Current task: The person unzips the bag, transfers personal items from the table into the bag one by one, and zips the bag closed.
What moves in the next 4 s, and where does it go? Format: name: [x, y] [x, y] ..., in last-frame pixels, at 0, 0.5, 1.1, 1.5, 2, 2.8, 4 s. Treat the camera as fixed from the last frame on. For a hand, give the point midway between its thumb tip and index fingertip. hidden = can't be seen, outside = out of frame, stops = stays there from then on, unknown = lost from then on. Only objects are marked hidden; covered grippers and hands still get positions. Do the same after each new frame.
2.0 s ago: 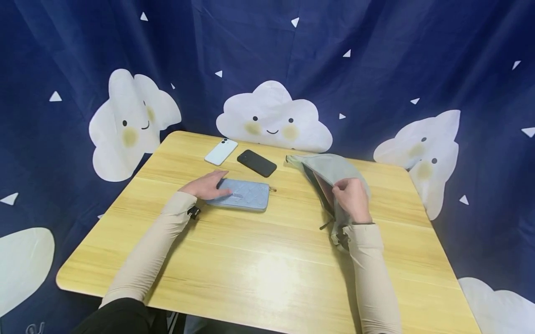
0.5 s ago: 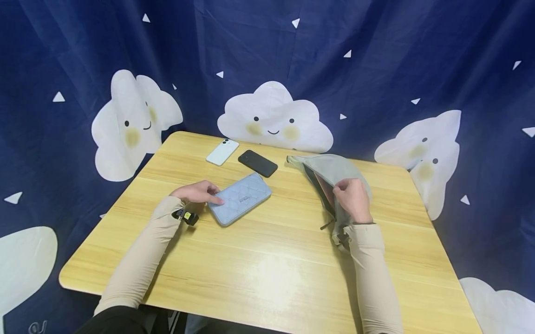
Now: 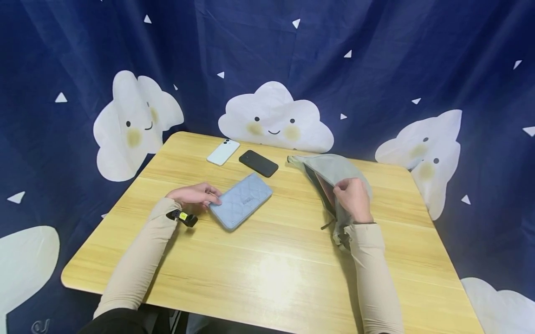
light blue wallet: [241, 201] [244, 202] [254, 196] [263, 192] [278, 190] [296, 191] [312, 186]
left hand: [219, 201] [222, 202] [234, 197] [243, 194] [260, 194] [280, 196] [299, 194]

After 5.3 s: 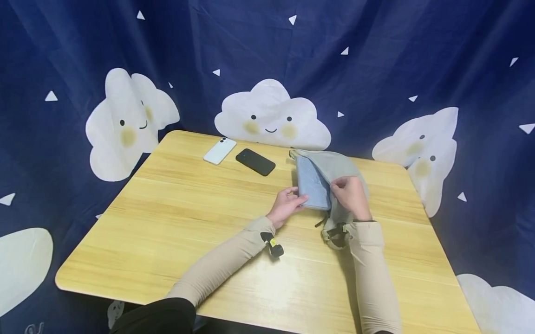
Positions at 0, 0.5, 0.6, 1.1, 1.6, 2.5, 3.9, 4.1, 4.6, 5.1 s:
left hand: [303, 193] [312, 195] [312, 196] [309, 190] [313, 191] [317, 189] [314, 182] [314, 186] [318, 188] [318, 187]

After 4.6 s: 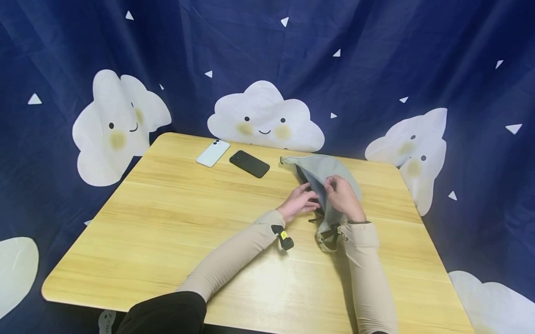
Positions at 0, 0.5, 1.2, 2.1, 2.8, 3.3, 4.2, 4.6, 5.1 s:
left hand: [312, 189] [313, 188] [313, 188] [295, 184] [229, 158] [204, 151] [206, 160] [205, 166] [200, 165]

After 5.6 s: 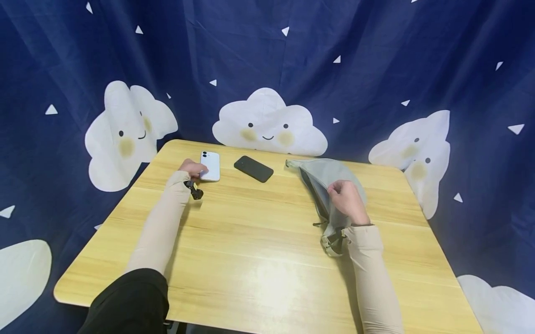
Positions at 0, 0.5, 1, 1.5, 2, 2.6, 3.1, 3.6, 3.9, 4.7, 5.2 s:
white smartphone: [210, 166] [210, 166] [211, 167] [213, 167] [222, 167] [235, 167] [245, 170] [256, 176] [264, 179] [286, 189] [299, 193]
left hand: [201, 172] [202, 172] [203, 170] [205, 170] [213, 169] [225, 170] [235, 173] [245, 179] [254, 182] [276, 192] [290, 196]

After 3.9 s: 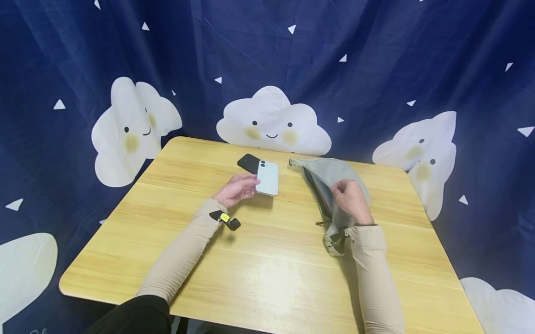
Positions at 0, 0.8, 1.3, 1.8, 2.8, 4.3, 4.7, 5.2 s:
white smartphone: [267, 177] [290, 187] [303, 192] [308, 190] [318, 188] [321, 190] stops
left hand: [257, 180] [280, 191] [293, 194] [297, 193] [312, 194] [314, 190] [316, 191] [320, 191]

